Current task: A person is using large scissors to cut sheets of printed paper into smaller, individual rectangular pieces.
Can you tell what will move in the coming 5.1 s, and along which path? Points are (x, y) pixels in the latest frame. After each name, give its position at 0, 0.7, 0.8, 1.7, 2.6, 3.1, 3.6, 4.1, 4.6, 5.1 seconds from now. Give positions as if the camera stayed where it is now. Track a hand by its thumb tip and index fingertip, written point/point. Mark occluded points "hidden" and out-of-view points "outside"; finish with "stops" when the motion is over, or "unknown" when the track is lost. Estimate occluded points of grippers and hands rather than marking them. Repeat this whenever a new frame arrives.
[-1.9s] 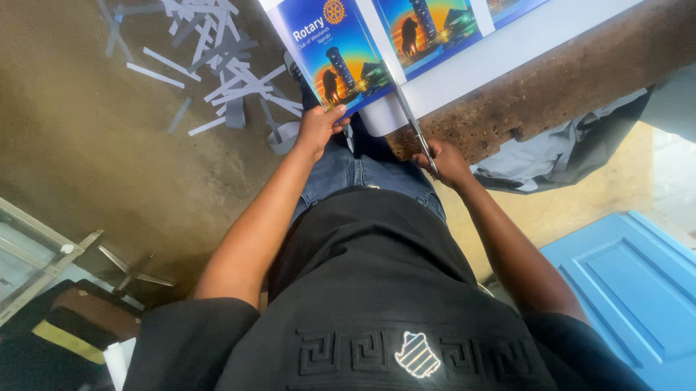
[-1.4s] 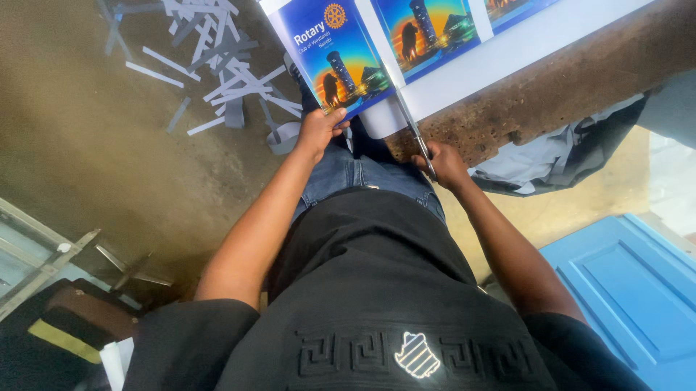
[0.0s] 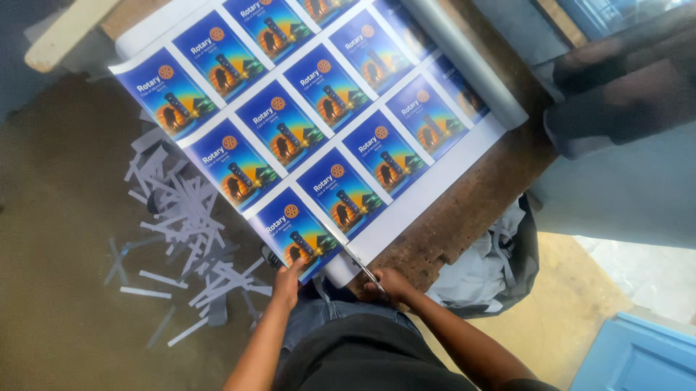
large metal scissors: (360, 264) (363, 263) (364, 265) (361, 265) (354, 258) (346, 253) (347, 253) (339, 245) (336, 243) (331, 238)
strip of blue Rotary prints: (232, 166) (232, 162) (232, 162) (272, 202) (276, 212) (278, 216) stops
right hand: (362, 288)/(369, 284) (363, 285)/(370, 281) (363, 285)/(370, 281) (355, 278)/(364, 275) (350, 271)/(358, 270) (338, 267)/(351, 266) (343, 270)/(353, 268) (333, 261)/(341, 260) (332, 259)/(340, 259) (326, 253)/(334, 253)

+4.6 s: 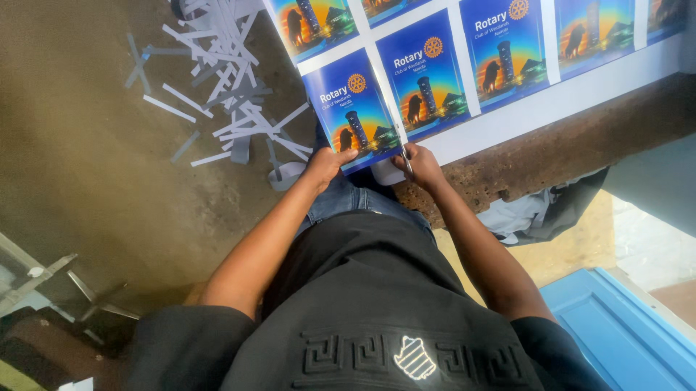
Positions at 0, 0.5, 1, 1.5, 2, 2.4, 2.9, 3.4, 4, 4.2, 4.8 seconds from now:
large metal scissors: (400, 142) (397, 135) (394, 129) (394, 127) (393, 124) (391, 122) (391, 124) (393, 121) (391, 121) (391, 120) (396, 125)
strip of blue Rotary prints: (344, 87) (342, 88) (341, 88) (341, 91) (341, 90) (340, 90) (339, 89) (342, 92) (341, 93) (340, 93) (338, 103)
left hand: (364, 150)/(357, 151) (359, 148)/(354, 148) (358, 147)/(352, 148) (360, 149)/(353, 151) (359, 149)/(351, 153) (358, 149)/(351, 153) (355, 146)/(348, 150) (358, 149)/(351, 152) (356, 149)/(349, 152) (357, 148)/(351, 151) (346, 166)/(341, 164)
right hand: (390, 159)/(397, 161) (386, 151)/(394, 153) (393, 145)/(392, 146) (391, 143)/(391, 147) (389, 140)/(390, 143) (387, 139)/(391, 145) (388, 138)/(391, 144) (390, 135)/(390, 138) (388, 136)/(388, 139) (388, 137)/(390, 140) (388, 142)/(393, 142)

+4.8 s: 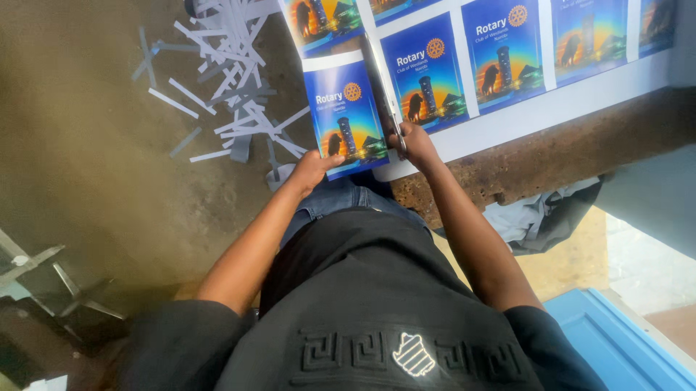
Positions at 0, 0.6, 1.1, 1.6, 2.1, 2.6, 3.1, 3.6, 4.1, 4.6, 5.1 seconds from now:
large metal scissors: (396, 122) (395, 122) (396, 128) (398, 127) (391, 115) (387, 109) (386, 111) (384, 98) (383, 97) (382, 93) (379, 77)
strip of blue Rotary prints: (340, 96) (277, 32) outside outside (303, 0) (302, 7) (298, 1) (299, 3) (300, 6) (300, 5) outside
left hand: (345, 158)/(340, 156) (296, 69)/(291, 75) (311, 47)/(301, 53) (310, 46)/(298, 54) (308, 46)/(301, 46) (308, 52)/(296, 62) (310, 46)/(301, 53) (308, 49)/(298, 56) (311, 50)/(301, 59) (311, 45)/(303, 54) (305, 42)/(299, 47)
right hand: (388, 138)/(392, 139) (385, 142)/(394, 142) (388, 143)/(396, 145) (388, 144)/(394, 145) (379, 127)/(386, 129) (375, 123)/(383, 125) (376, 126)/(384, 130) (370, 114)/(380, 118) (366, 114)/(380, 119) (366, 105)/(382, 111) (366, 89)/(379, 94)

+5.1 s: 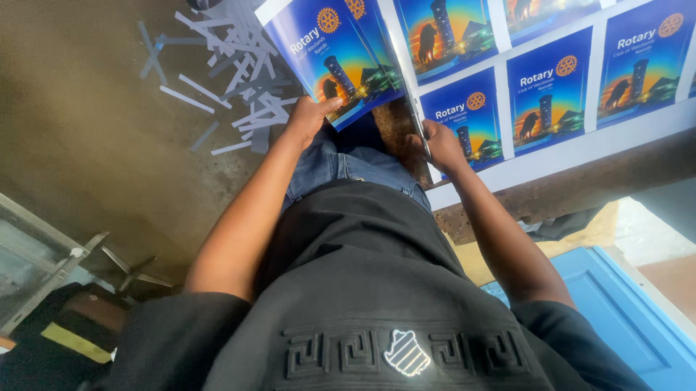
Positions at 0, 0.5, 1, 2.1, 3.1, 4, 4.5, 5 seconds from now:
large metal scissors: (419, 126) (417, 126) (414, 113) (406, 94) (400, 75) (397, 67) (396, 63) (401, 68)
strip of blue Rotary prints: (335, 52) (335, 53) (333, 55) (333, 54) (333, 56) (336, 58) (275, 25) outside
left hand: (345, 100)/(337, 100) (346, 97)/(337, 99) (346, 96)/(338, 95) (348, 99)/(339, 96) (345, 103)/(336, 100) (351, 108)/(339, 106) (302, 85)/(289, 76) outside
right hand: (406, 139)/(418, 141) (404, 141)/(417, 141) (400, 126)/(414, 128) (395, 108)/(402, 109) (389, 88)/(394, 90) (393, 82)/(397, 88) (383, 83)/(395, 82) (392, 83)/(404, 89)

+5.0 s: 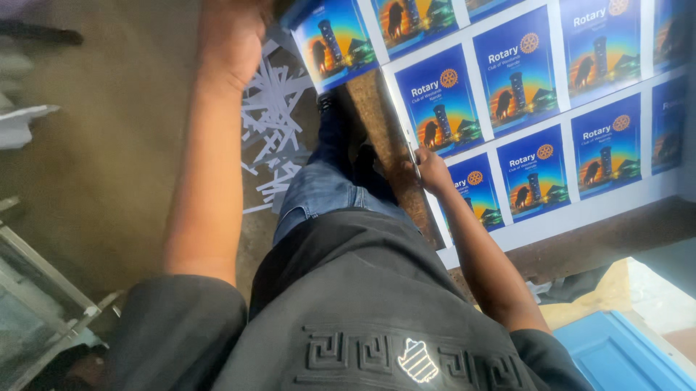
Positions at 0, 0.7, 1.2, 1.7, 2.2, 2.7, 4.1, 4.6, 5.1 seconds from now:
large metal scissors: (412, 153) (414, 159) (405, 144) (404, 141) (403, 139) (404, 140) (398, 123) (392, 110) (389, 99)
strip of blue Rotary prints: (328, 35) (314, 39) (313, 49) (317, 52) (316, 51) stops
left hand: (259, 10)/(233, 16) (317, 73)/(307, 71) (314, 76)/(299, 86) (315, 74)/(299, 84) (314, 74)/(303, 82) (313, 74)/(301, 83) (312, 74)/(306, 79) (311, 75)/(308, 79) (312, 73)/(311, 74)
right hand: (405, 164)/(414, 169) (401, 170)/(410, 170) (396, 154)/(408, 160) (393, 149)/(407, 156) (391, 147)/(405, 156) (394, 149)/(407, 156) (384, 131)/(403, 141) (378, 116)/(398, 129) (375, 106)/(390, 114)

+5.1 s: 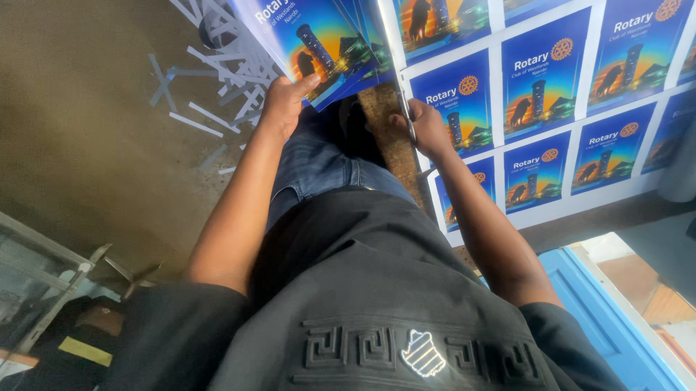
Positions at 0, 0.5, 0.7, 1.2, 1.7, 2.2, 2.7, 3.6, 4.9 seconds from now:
large metal scissors: (406, 108) (404, 104) (403, 101) (401, 90) (397, 72) (392, 57) (389, 54) (387, 44) (415, 157)
right hand: (390, 116)/(405, 123) (396, 118)/(410, 124) (391, 116)/(403, 119) (387, 105)/(400, 108) (380, 89)/(391, 90) (378, 83)/(385, 79) (383, 78)/(385, 77) (375, 63)/(400, 67) (411, 193)/(423, 197)

